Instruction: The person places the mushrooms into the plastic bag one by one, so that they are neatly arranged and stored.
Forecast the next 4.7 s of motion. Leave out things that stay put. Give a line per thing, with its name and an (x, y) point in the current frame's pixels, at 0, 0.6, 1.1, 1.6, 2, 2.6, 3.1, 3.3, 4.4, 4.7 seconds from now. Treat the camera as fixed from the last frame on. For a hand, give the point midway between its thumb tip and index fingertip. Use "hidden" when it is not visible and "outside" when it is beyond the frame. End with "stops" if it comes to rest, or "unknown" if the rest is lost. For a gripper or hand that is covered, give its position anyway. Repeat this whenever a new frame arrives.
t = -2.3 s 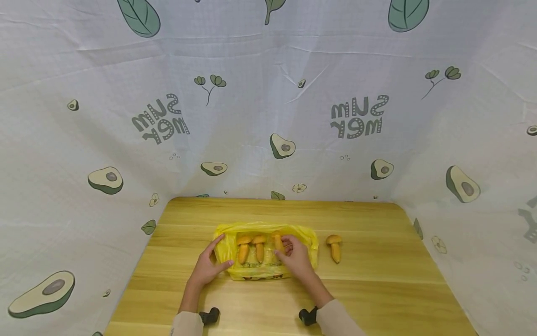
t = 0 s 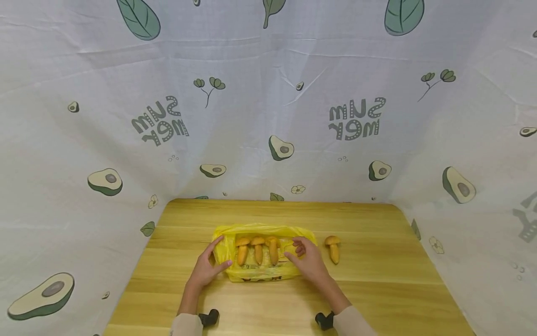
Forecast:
right hand: (298, 249) (315, 247) (335, 247) (344, 253) stops

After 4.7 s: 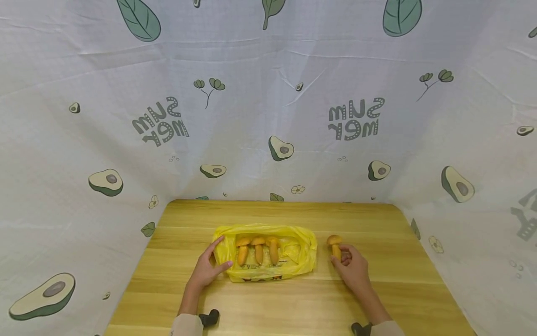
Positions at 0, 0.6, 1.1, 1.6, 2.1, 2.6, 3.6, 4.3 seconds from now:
orange mushroom with wide cap: (335, 246) (334, 244) (331, 241) (325, 238) (318, 237) (310, 237) (296, 240) (292, 244)
right hand: (346, 255) (345, 252) (342, 251) (336, 248) (328, 247) (321, 247) (306, 250) (302, 253)

